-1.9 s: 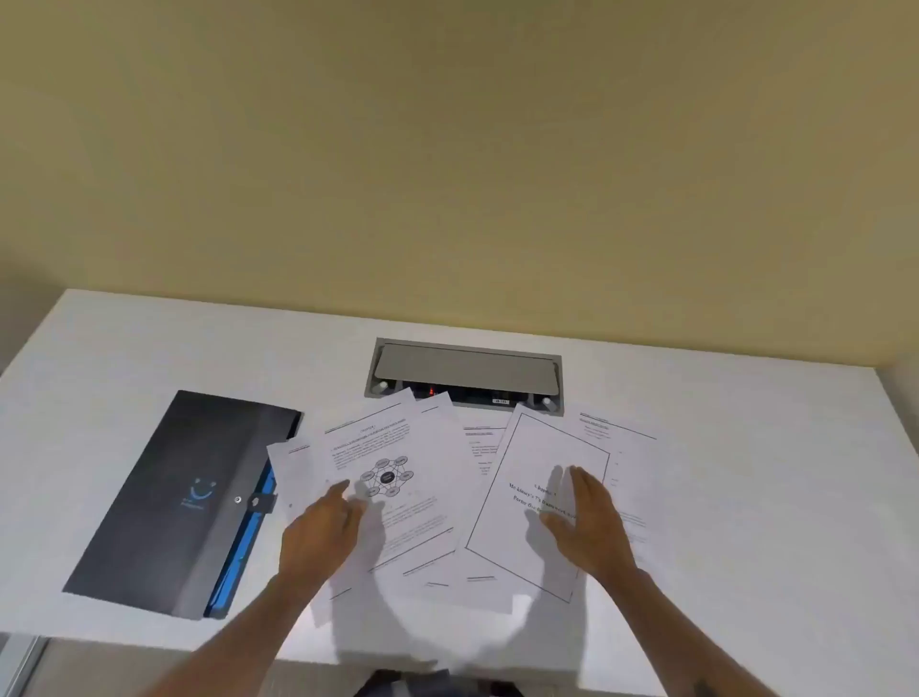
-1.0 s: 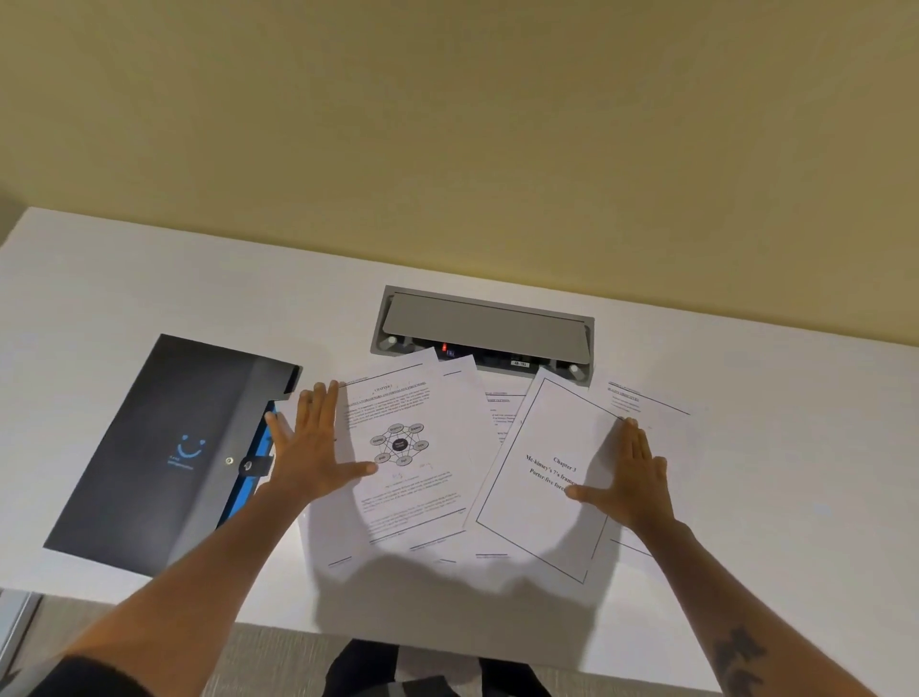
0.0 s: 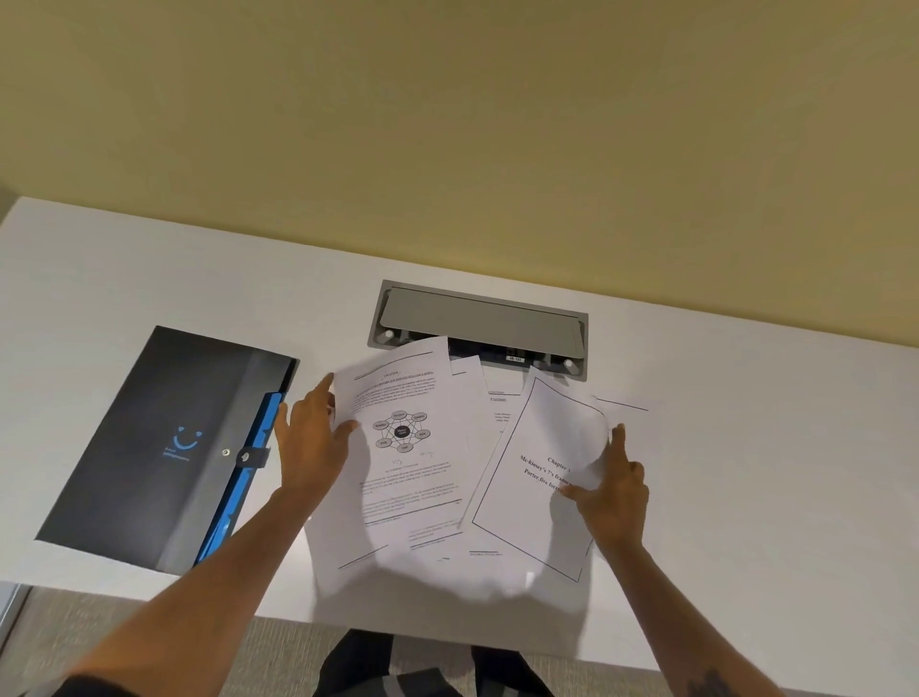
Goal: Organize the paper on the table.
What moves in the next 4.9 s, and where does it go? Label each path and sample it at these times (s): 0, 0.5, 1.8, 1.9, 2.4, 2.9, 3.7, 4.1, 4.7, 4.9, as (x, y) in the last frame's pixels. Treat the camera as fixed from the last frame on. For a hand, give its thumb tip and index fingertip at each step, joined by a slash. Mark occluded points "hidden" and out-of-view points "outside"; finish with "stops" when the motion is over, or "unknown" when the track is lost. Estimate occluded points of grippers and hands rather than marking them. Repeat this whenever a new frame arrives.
papers with chapter title page: (541, 476) (542, 478) (440, 498) (436, 502) (428, 508) (440, 523) (443, 521) (458, 543) (410, 561) (384, 570)
sheet with list and paragraphs: (630, 425) (630, 425) (630, 425) (630, 425) (630, 425) (650, 484) (670, 485) (577, 541) hidden hidden
left hand: (360, 420)/(336, 382) (360, 416)/(350, 407) (368, 463)/(371, 467) (375, 463)/(377, 465) (370, 477)/(369, 478) (372, 489)/(367, 479) (376, 488)/(377, 480) (381, 504)/(382, 507) (332, 555)/(334, 560) (302, 576)/(303, 575)
right hand: (560, 492)/(617, 430) (579, 491)/(636, 428) (469, 466)/(480, 437) (463, 471)/(476, 438) (616, 462)/(650, 426) (654, 496)/(708, 423) (692, 473)/(690, 470) (546, 504)/(525, 490) (487, 500)/(481, 506) (478, 439)/(494, 396)

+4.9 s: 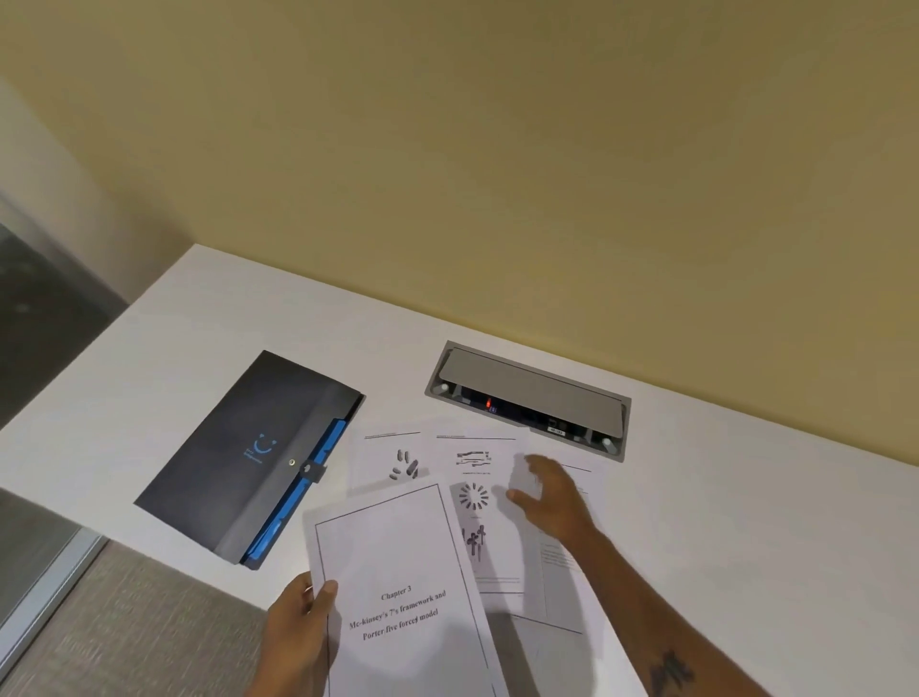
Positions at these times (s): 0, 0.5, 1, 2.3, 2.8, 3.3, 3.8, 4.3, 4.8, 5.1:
papers with chapter title page: (401, 601) (387, 597) (393, 592) (433, 561) (434, 588) (400, 601) (412, 588) (436, 572) (425, 584) (394, 594)
sheet with ring drawing and scribbles: (481, 503) (480, 504) (481, 505) (519, 535) hidden hidden hidden hidden hidden hidden
sheet with text paragraphs: (564, 560) (564, 560) (564, 560) (564, 560) (564, 560) (541, 542) (541, 549) (532, 551) hidden hidden
sheet with printed table: hidden hidden hidden hidden (487, 468) (487, 468) (487, 468) (487, 468) (487, 468) (511, 525)
left hand: (331, 584)/(331, 585) (320, 585)/(321, 582) (325, 574)/(327, 575) (368, 531)/(364, 557) (368, 568)/(372, 565) (327, 595)/(325, 599) (338, 571)/(338, 574) (364, 548)/(373, 543) (358, 568)/(363, 563) (324, 589)/(330, 582)
right hand: (507, 489)/(527, 454) (499, 470)/(539, 413) (500, 471)/(534, 415) (523, 494)/(508, 493) (520, 502)/(522, 507) (552, 530)/(594, 469) (577, 546)/(582, 533) (548, 532)/(538, 530) (498, 530)/(490, 533) (515, 527)/(561, 461)

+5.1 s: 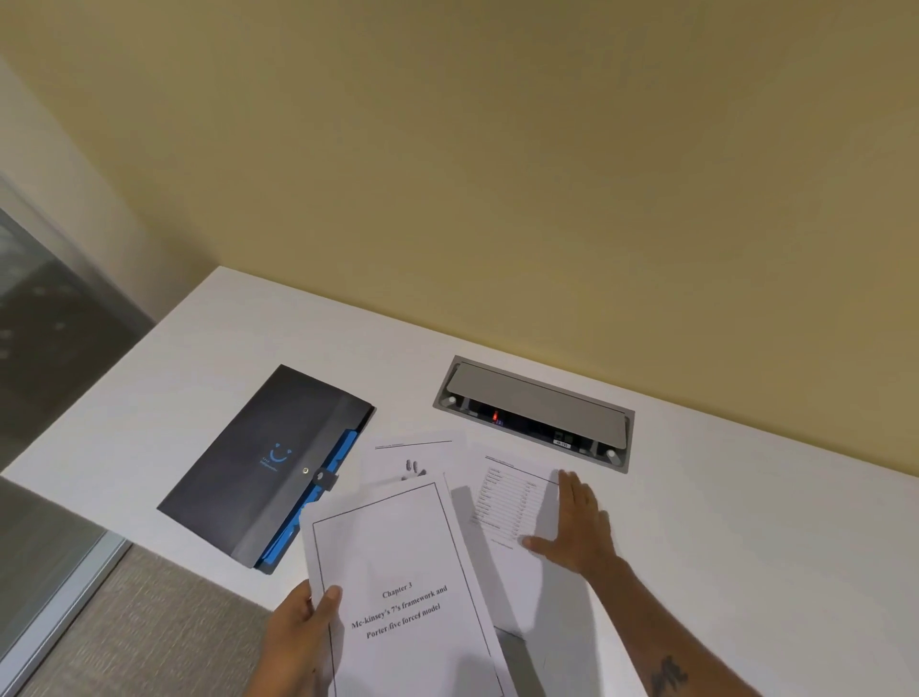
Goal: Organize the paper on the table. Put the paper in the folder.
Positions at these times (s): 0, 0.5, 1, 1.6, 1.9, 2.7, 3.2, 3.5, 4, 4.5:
papers with chapter title page: (402, 598) (390, 595) (414, 572) (408, 578) (360, 593) (354, 590) (392, 559) (434, 552) (477, 541) (519, 473)
sheet with printed table: (514, 529) (514, 541) (530, 550) hidden hidden hidden hidden hidden hidden hidden
sheet with petal drawing: (412, 460) (412, 460) (412, 460) (412, 460) (412, 460) (409, 494) (476, 524) hidden hidden hidden
left hand: (335, 591)/(340, 585) (322, 593)/(330, 583) (347, 557)/(355, 547) (341, 565)/(348, 567) (295, 597)/(301, 579) (288, 597)/(292, 580) (324, 555)/(331, 544) (363, 535)/(364, 552) (415, 509)/(418, 503) (464, 467)/(452, 437)
right hand: (520, 534)/(565, 471) (534, 559)/(566, 506) (560, 523)/(552, 514) (457, 522)/(439, 523) (433, 492)/(455, 454) (447, 522)/(451, 461) (496, 518)/(485, 506) (489, 519)/(479, 511) (523, 495)/(521, 488) (557, 504)/(571, 477)

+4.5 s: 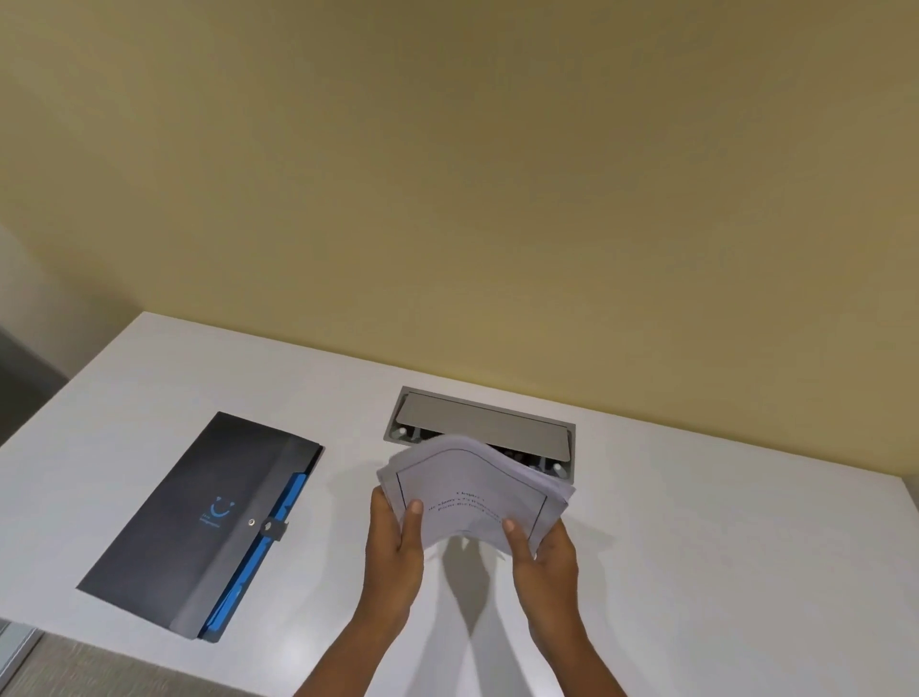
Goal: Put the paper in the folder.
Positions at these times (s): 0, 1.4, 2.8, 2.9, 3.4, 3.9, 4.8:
black and blue folder: (205, 523) (205, 523) (281, 521) (303, 524) (425, 552) (429, 554) (429, 544)
papers with chapter title page: (471, 497) (467, 603) (523, 594) (535, 590) (616, 539) (518, 540) (461, 545)
left hand: (418, 498)/(403, 470) (315, 552)/(308, 538) (295, 555)/(295, 488) (310, 560)/(313, 488) (402, 561)/(407, 505) (421, 573)/(423, 517) (433, 562)/(422, 516)
right hand: (509, 522)/(520, 494) (497, 605)/(498, 586) (556, 606)/(563, 590) (568, 600)/(574, 582) (672, 539)/(680, 524) (550, 528)/(552, 518) (473, 517)/(479, 502)

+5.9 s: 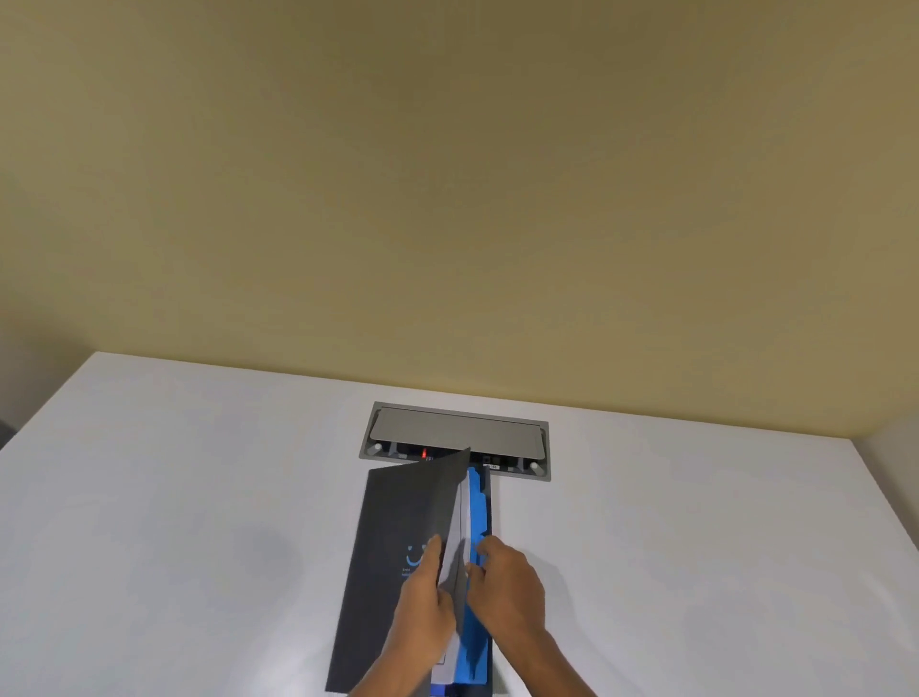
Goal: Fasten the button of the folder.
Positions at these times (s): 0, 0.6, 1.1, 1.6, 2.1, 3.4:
black and blue folder: (412, 572) (399, 582) (399, 581) (398, 581) (402, 581) (325, 568)
left hand: (451, 584)/(438, 536) (433, 622)/(419, 566) (401, 632)/(381, 569) (401, 632)/(380, 569) (400, 633)/(381, 570) (249, 565)/(253, 558)
right hand: (471, 554)/(478, 540) (492, 593)/(485, 586) (460, 583)/(464, 575) (454, 580)/(461, 569) (453, 574)/(463, 562) (381, 567)/(390, 556)

